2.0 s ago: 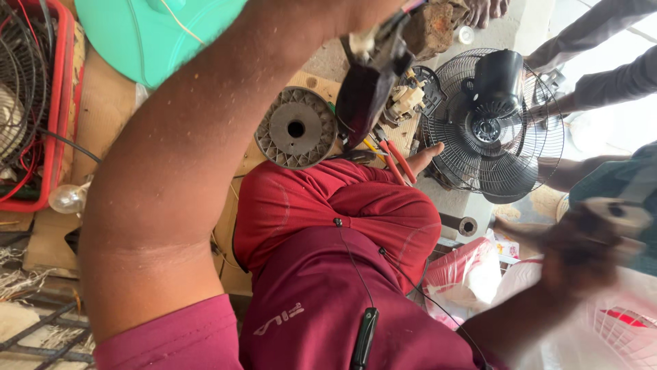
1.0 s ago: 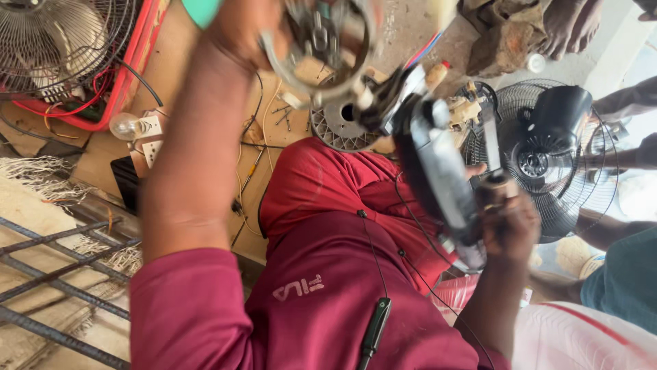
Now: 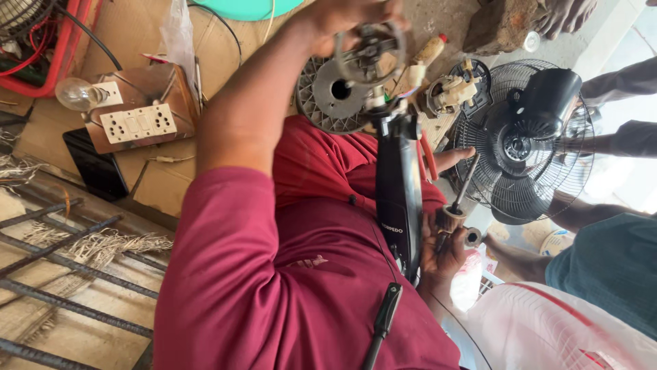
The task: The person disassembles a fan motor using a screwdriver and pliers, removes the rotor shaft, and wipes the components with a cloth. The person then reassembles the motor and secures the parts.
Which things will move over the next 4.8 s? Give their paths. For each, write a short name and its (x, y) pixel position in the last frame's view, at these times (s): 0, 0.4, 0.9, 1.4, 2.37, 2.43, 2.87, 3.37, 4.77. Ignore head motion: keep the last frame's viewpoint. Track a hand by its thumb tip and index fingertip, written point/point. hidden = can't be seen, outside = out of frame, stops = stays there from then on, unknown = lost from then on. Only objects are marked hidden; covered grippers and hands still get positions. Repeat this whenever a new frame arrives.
cylindrical motor rotor with steel shaft: (450, 218) (457, 204) (439, 156) (405, 136) (400, 130) (402, 134) (399, 130) (354, 59) (363, 162)
black fan neck with metal motor bracket: (397, 185) (386, 190) (376, 194) stops
left hand: (395, 12)/(403, 11) (335, 35)/(316, 51) (430, 162)/(442, 124) (425, 156)/(429, 143) (426, 148)/(419, 136) (426, 152)/(421, 137) (427, 146)/(421, 144) (376, 69)/(375, 52) (375, 186)/(365, 108)
right hand: (468, 231)/(460, 212) (474, 218)/(462, 199) (462, 174)/(438, 143) (431, 152)/(418, 130) (416, 159)/(407, 134) (421, 157)/(411, 133) (413, 156)/(414, 137) (434, 154)/(436, 149) (374, 162)/(365, 150)

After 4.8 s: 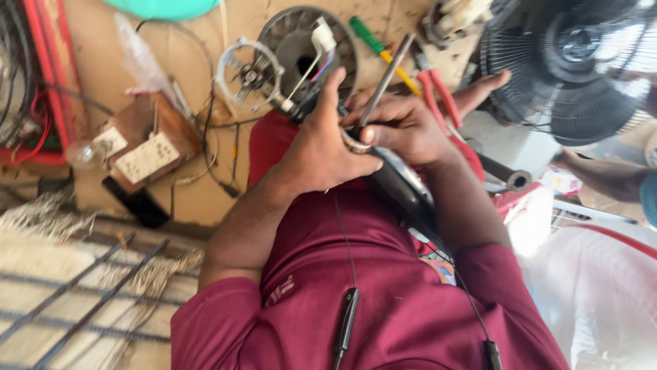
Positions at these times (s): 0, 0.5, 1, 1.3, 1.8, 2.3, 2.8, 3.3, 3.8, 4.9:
cylindrical motor rotor with steel shaft: (354, 139) (365, 121) (373, 114) (353, 101) (256, 110) (241, 128) outside outside outside outside
flanged metal pipe: (513, 180) (513, 180) (513, 180) (501, 172) (609, 86) outside outside stops
left hand: (377, 161)/(339, 69) (381, 136)/(348, 69) (397, 139)/(390, 111) (364, 122)/(365, 92) (249, 133)/(247, 84) (242, 149)/(226, 112) outside outside outside outside
right hand: (365, 138)/(352, 124) (378, 113)/(368, 108) (514, 125)/(535, 102) (512, 182)/(523, 179) (551, 107)/(570, 93) outside (443, 18)/outside (471, 151)/(474, 137) (489, 136)/(486, 130) outside

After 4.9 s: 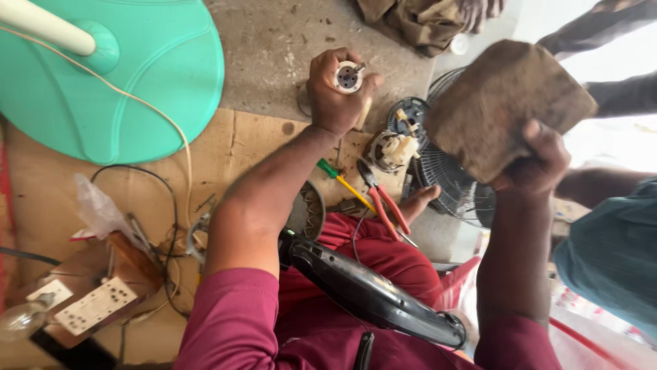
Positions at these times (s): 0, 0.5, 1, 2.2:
cylindrical motor rotor with steel shaft: (348, 77) (357, 83) (359, 84) (385, 78)
brown wooden block: (508, 108) (429, 62) (391, 60) (433, 89)
left hand: (371, 78)/(354, 65) (380, 78)/(356, 59) (375, 83)/(361, 62) (400, 75)/(393, 51)
right hand: (554, 125)/(550, 77) (420, 111)/(534, 39) (394, 116)/(495, 17) (438, 135)/(548, 68)

